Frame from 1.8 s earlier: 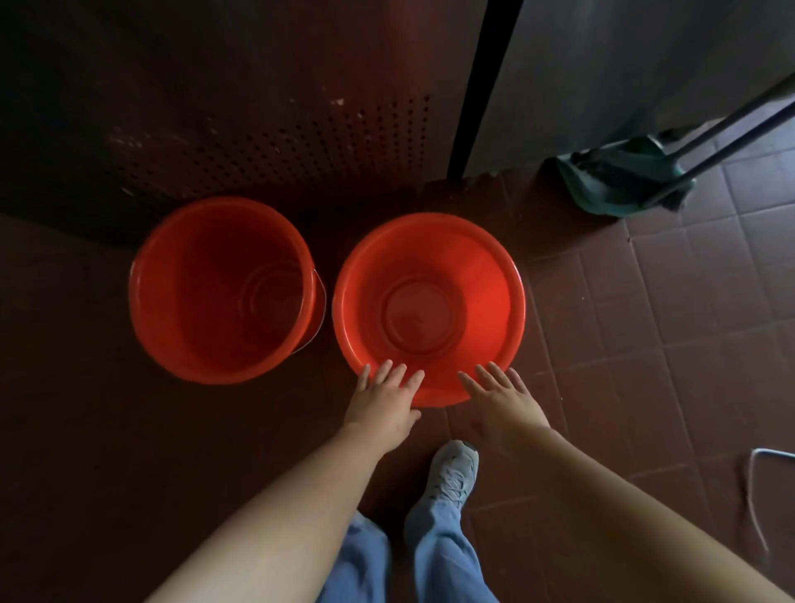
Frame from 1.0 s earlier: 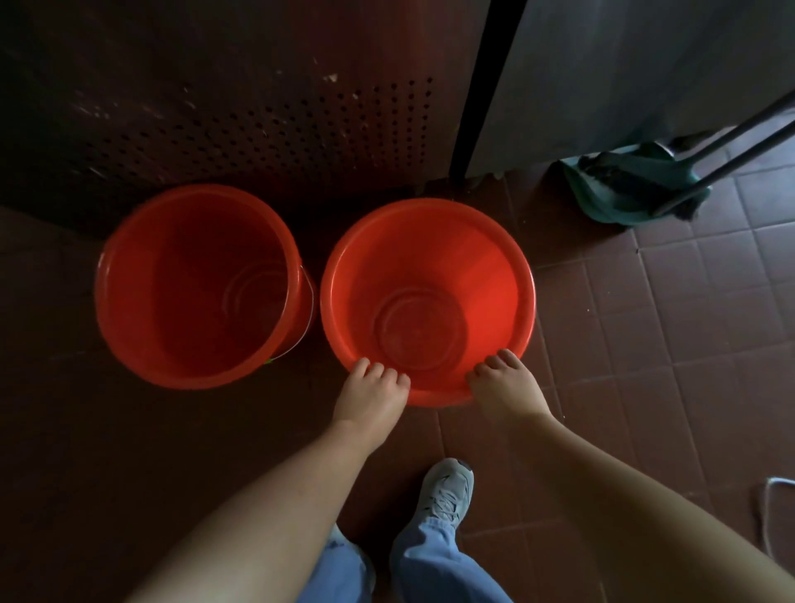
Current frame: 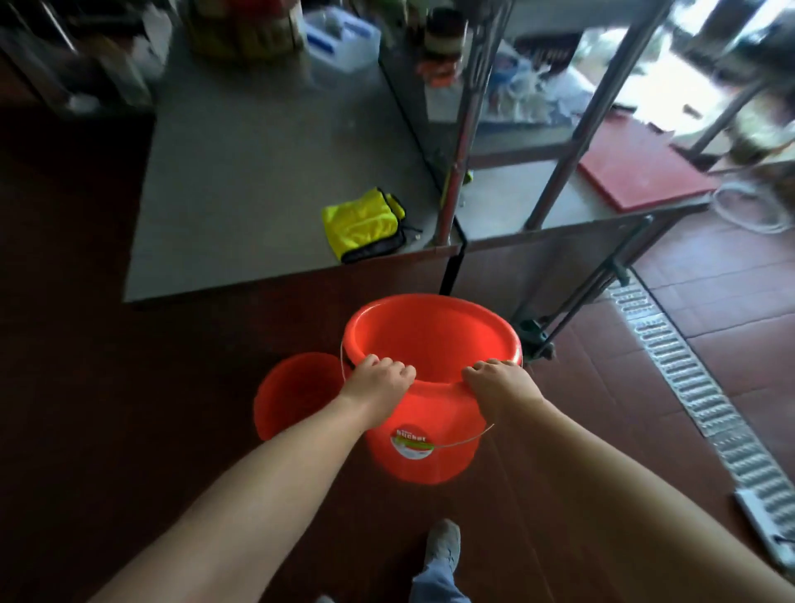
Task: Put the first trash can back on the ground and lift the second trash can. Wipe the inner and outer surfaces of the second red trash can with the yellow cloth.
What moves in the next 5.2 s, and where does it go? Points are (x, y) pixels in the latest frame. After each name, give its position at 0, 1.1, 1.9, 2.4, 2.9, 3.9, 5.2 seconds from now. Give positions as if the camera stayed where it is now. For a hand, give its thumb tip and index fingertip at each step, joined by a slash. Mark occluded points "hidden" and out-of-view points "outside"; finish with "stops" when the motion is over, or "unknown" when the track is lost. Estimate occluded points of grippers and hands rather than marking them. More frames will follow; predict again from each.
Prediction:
red plastic bucket with wire handle: (430, 383) (192, 153) (184, 154) (175, 148) stops
yellow cloth with black trim: (365, 226) (365, 226) (365, 226) (365, 226) (365, 226) (363, 231) (318, 37)
left hand: (383, 378)/(400, 371) (139, 196)/(129, 158) (127, 192)/(143, 170) (133, 111)/(143, 97) (295, 70)/(293, 74) (328, 216)/(334, 203) (213, 59)/(219, 30)
right hand: (474, 388)/(468, 378) (226, 157)/(220, 155) (209, 173)/(206, 162) (216, 107)/(233, 107) (347, 80)/(352, 95) (367, 216)/(352, 195) (322, 3)/(325, 4)

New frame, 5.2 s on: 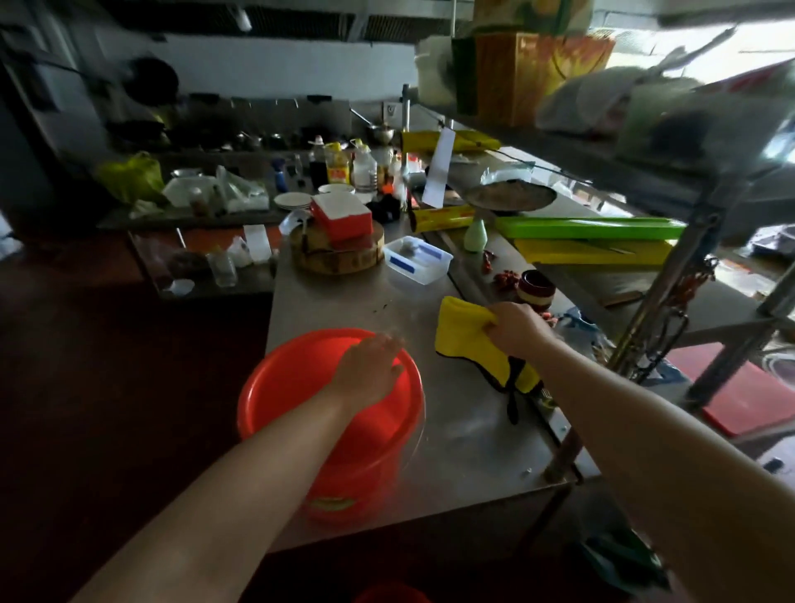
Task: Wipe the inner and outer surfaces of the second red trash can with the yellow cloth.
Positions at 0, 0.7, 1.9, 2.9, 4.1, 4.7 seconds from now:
yellow cloth with black trim: (478, 342) (342, 438) (383, 433) (375, 437) (398, 412) (402, 414)
left hand: (395, 366)/(397, 338) (292, 474)/(293, 461) (265, 467)/(270, 455) (284, 476)/(291, 449) (274, 462)/(285, 443) (272, 470)/(289, 454)
right hand: (489, 325)/(486, 320) (348, 421)/(347, 414) (354, 483)/(345, 442) (353, 484)/(334, 440) (383, 457)/(371, 426) (390, 464)/(379, 433)

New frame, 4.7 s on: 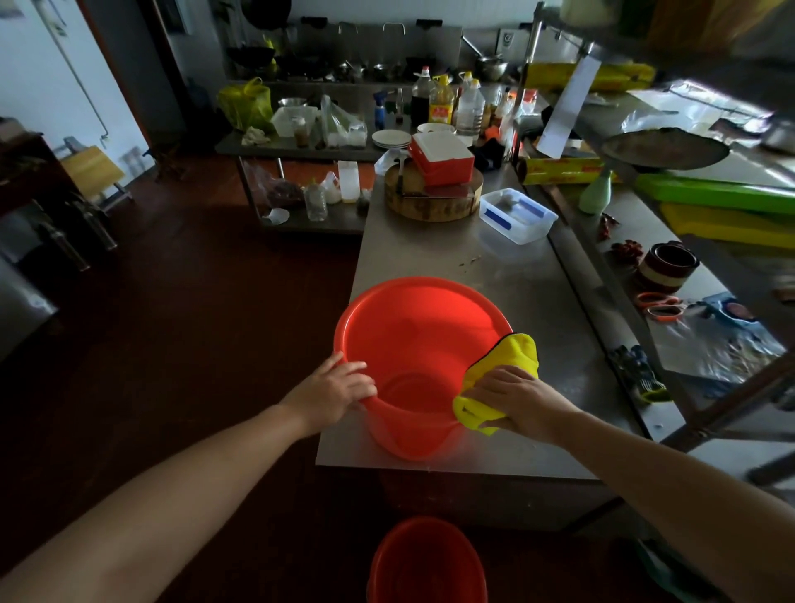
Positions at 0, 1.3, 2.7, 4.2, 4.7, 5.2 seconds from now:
red plastic bucket with wire handle: (422, 364) (427, 375) (427, 357) (458, 400) (459, 396) (452, 397)
yellow cloth with black trim: (497, 375) (497, 401) (484, 394) (493, 466) (471, 458) (463, 458)
left hand: (362, 399)/(378, 388) (364, 403)/(383, 391) (394, 402)/(404, 388) (421, 518)/(419, 496) (420, 516)/(415, 491) (392, 503)/(383, 466)
right hand: (477, 421)/(467, 388) (476, 434)/(470, 399) (457, 420)/(453, 385) (445, 442)/(458, 429) (453, 534)/(446, 469) (453, 523)/(445, 474)

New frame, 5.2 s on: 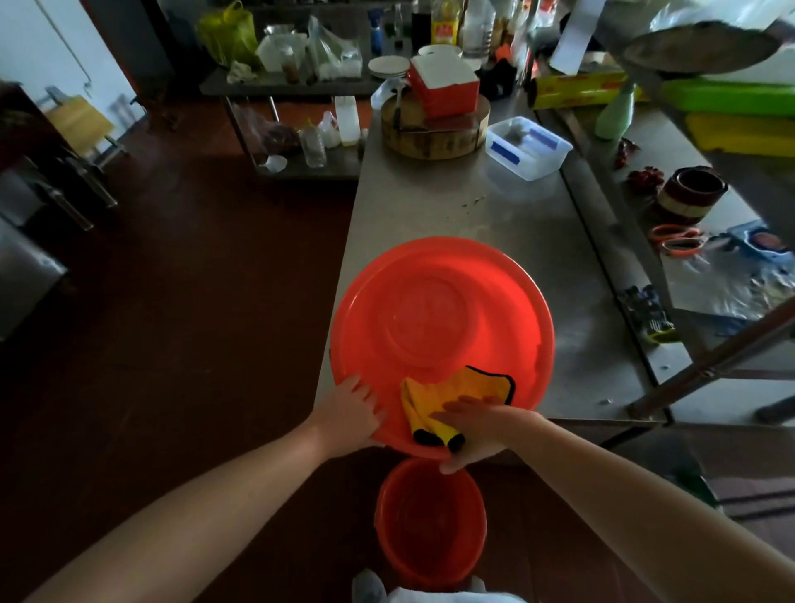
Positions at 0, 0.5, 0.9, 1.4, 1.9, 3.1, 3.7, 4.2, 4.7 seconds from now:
red plastic bucket with wire handle: (442, 342) (451, 357) (444, 354) (435, 340) (449, 342) (461, 359) (456, 352) (447, 338) (454, 352)
yellow cloth with black trim: (453, 402) (444, 392) (447, 375) (414, 379) (455, 378) (487, 392) (482, 407) (464, 407) (447, 413)
left hand: (381, 445)/(373, 411) (382, 454)/(380, 426) (381, 459)/(381, 425) (394, 454)/(390, 423) (399, 454)/(394, 419) (401, 448)/(394, 427) (400, 446)/(386, 429) (395, 429)/(383, 393) (383, 444)/(365, 416)
right hand: (441, 463)/(436, 417) (410, 404)/(420, 383) (438, 379)/(446, 368) (377, 378)/(388, 368) (415, 391)/(428, 380) (444, 419)/(454, 395) (436, 433)/(448, 408) (449, 458)/(438, 407) (411, 417)/(417, 399)

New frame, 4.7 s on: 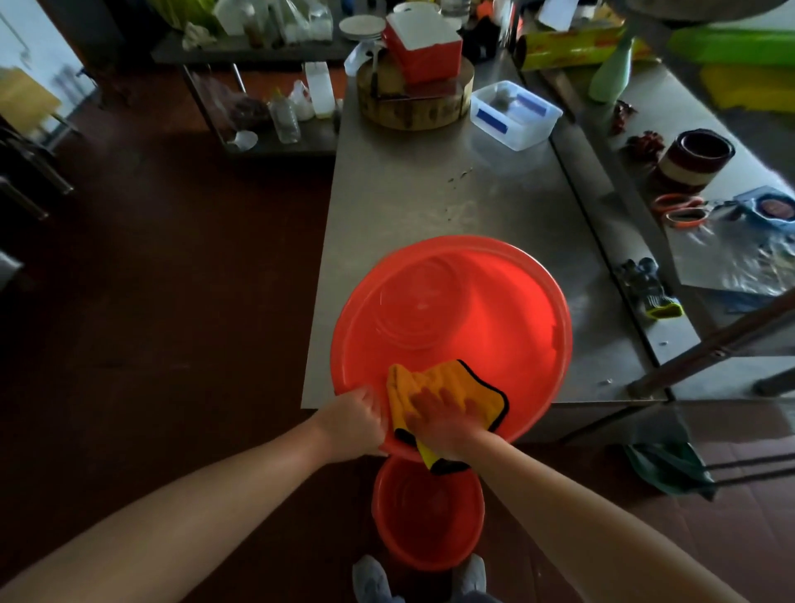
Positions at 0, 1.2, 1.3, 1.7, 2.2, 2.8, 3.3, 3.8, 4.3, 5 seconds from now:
red plastic bucket with wire handle: (451, 342) (460, 345) (461, 346) (453, 342) (455, 343) (455, 332) (458, 340) (463, 331) (464, 339) (436, 313)
yellow cloth with black trim: (445, 407) (441, 368) (441, 365) (451, 388) (462, 418) (449, 369) (465, 412) (457, 354) (483, 409) (460, 389)

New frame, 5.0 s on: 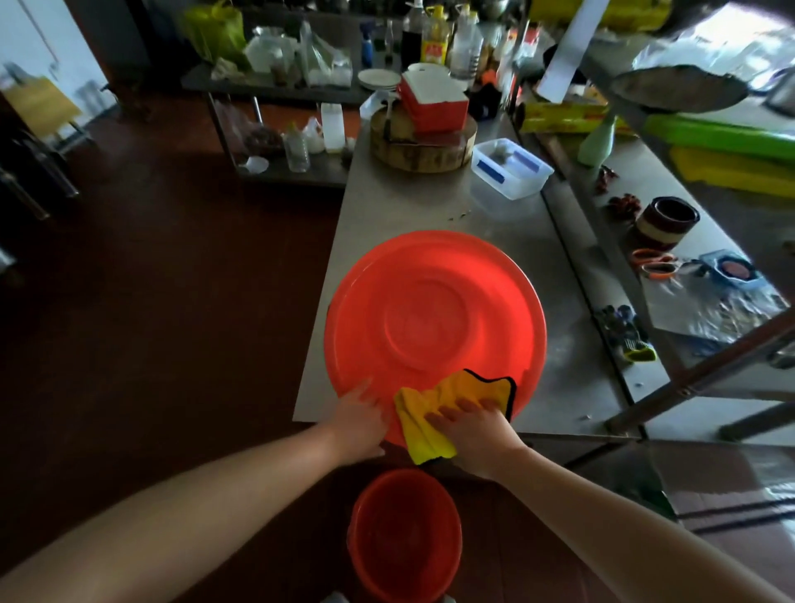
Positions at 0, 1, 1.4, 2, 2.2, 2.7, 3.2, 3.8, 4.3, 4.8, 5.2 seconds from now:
red plastic bucket with wire handle: (435, 336) (464, 357) (476, 374) (477, 371) (464, 368) (472, 370) (473, 376) (473, 377) (475, 370) (469, 371) (471, 364)
yellow cloth with black trim: (452, 409) (478, 419) (455, 408) (468, 393) (440, 398) (479, 392) (503, 394) (495, 423) (468, 447) (480, 434) (459, 382)
left hand: (379, 442)/(385, 401) (401, 461)/(396, 430) (386, 464)/(391, 447) (396, 460)/(398, 435) (390, 470)/(398, 437) (397, 461)/(397, 435) (394, 448)/(396, 431) (396, 459)/(395, 436) (393, 461)/(390, 440) (397, 465)/(393, 435) (389, 461)/(395, 433)
right hand: (451, 460)/(429, 416) (446, 456)/(451, 416) (415, 414)/(419, 389) (432, 398)/(447, 381) (402, 397)/(413, 381) (441, 408)/(449, 383) (473, 419)/(481, 393) (462, 440)/(469, 410) (426, 454)/(436, 429) (434, 441)/(445, 417) (423, 390)/(432, 373)

